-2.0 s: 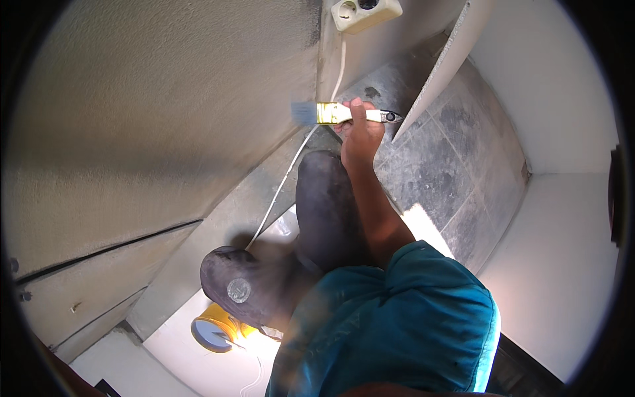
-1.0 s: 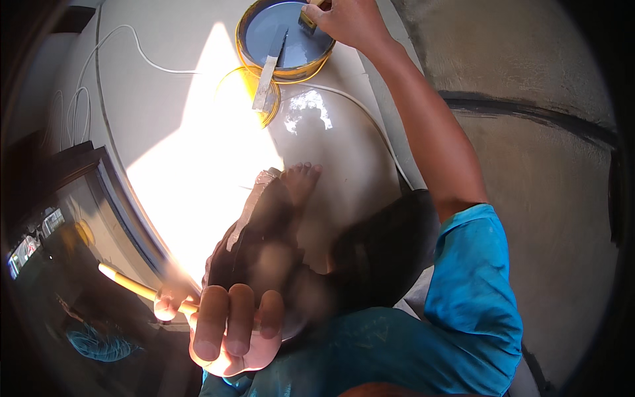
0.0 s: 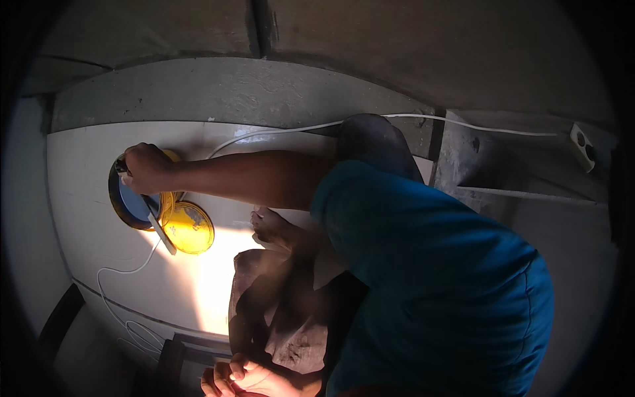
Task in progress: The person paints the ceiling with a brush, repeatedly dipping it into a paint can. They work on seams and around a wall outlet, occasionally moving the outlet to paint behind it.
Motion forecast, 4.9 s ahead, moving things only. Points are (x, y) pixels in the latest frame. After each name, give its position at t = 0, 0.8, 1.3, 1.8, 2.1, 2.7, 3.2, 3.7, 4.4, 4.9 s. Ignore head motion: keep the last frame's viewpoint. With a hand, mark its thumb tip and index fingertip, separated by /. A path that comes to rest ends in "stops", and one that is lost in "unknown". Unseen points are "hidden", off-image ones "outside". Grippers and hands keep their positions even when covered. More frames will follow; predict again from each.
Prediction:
wide paintbrush with black-tipped handle: (122, 165) (379, 65) (443, 194) (497, 174) (537, 165) (529, 156) (573, 206) (559, 232) (565, 235) (568, 231)
thin wooden stick brush: hidden hidden (521, 134) (514, 132) (526, 114) (504, 72) (503, 68) (510, 152) (590, 187) (593, 175)
cream power strip with white cord: (582, 148) (570, 145) (561, 143) (594, 124) hidden hidden (570, 76) (571, 193) (562, 208) (564, 201)
black plug with cable: (589, 152) hidden hidden hidden hidden hidden (566, 40) (575, 206) (569, 217) (570, 211)
left hand: (202, 396)/outside (151, 201)/(208, 234) (531, 162)/(522, 142) (521, 135)/(510, 118) (527, 100)/(506, 100) (510, 56)/(485, 73) (529, 91)/(514, 75) (524, 159)/(527, 152) (590, 214)/(568, 192) (588, 192)/(574, 184)
right hand: (125, 181)/(127, 169) (391, 63)/(377, 65) (445, 200)/(443, 189) (496, 185)/(499, 175) (535, 167)/(538, 166) (530, 151)/(536, 154) (582, 204)/(579, 196) (574, 212)/(557, 211) (572, 219)/(559, 219) (573, 215)/(561, 224)

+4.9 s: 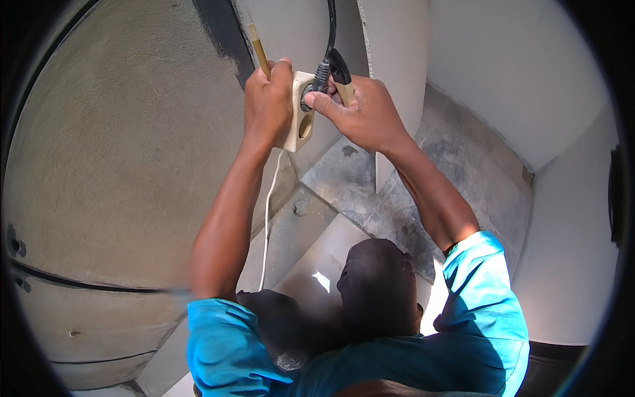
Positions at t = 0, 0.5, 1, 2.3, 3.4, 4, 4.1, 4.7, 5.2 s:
wide paintbrush with black-tipped handle: (345, 91) (359, 100) (372, 98) (474, 134) (330, 203) (315, 159) (308, 138) (293, 136) (298, 140)
thin wooden stick brush: (261, 57) (270, 62) (284, 64) (428, 245) (230, 227) (186, 233) (197, 262) (199, 303) (194, 303)
cream power strip with white cord: (300, 111) (310, 116) (319, 114) (404, 261) hidden hidden hidden hidden hidden
black plug with cable: (314, 93) (325, 101) (335, 101) (392, 38) stops
left hand: (285, 60)/(291, 83) (296, 63)/(295, 85) (305, 64)/(303, 84) (417, 270)/(412, 250) (244, 220)/(244, 237) (209, 212)/(224, 206) (214, 244)/(230, 240) (213, 287)/(227, 293) (208, 289)/(220, 295)
right hand: (304, 98)/(335, 108) (320, 107)/(340, 111) (335, 106)/(348, 106) (466, 111)/(465, 111) (336, 201)/(333, 197) (316, 162)/(316, 152) (310, 144)/(312, 133) (289, 141)/(292, 129) (294, 143)/(295, 132)

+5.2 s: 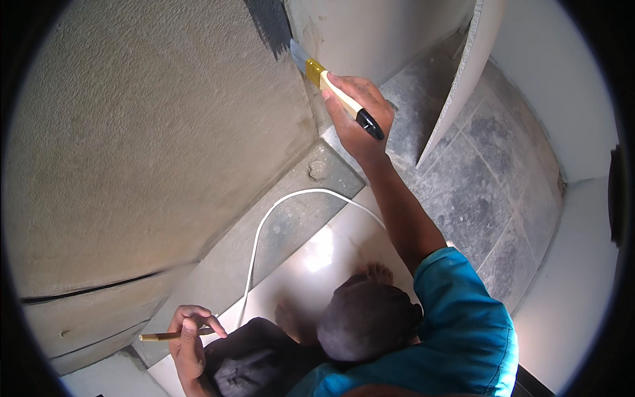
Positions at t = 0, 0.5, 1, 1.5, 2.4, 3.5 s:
wide paintbrush with black-tipped handle: (331, 85) outside outside outside (332, 110) (332, 135)
left hand: (185, 320)/(205, 315) (188, 315)/(208, 309) (189, 309)/(209, 304) (188, 308)/(209, 304) (179, 323)/(198, 320) (177, 318)/(195, 316)
right hand: (324, 90)/(328, 72) outside outside outside (328, 114)/(333, 103) (329, 140)/(333, 130)

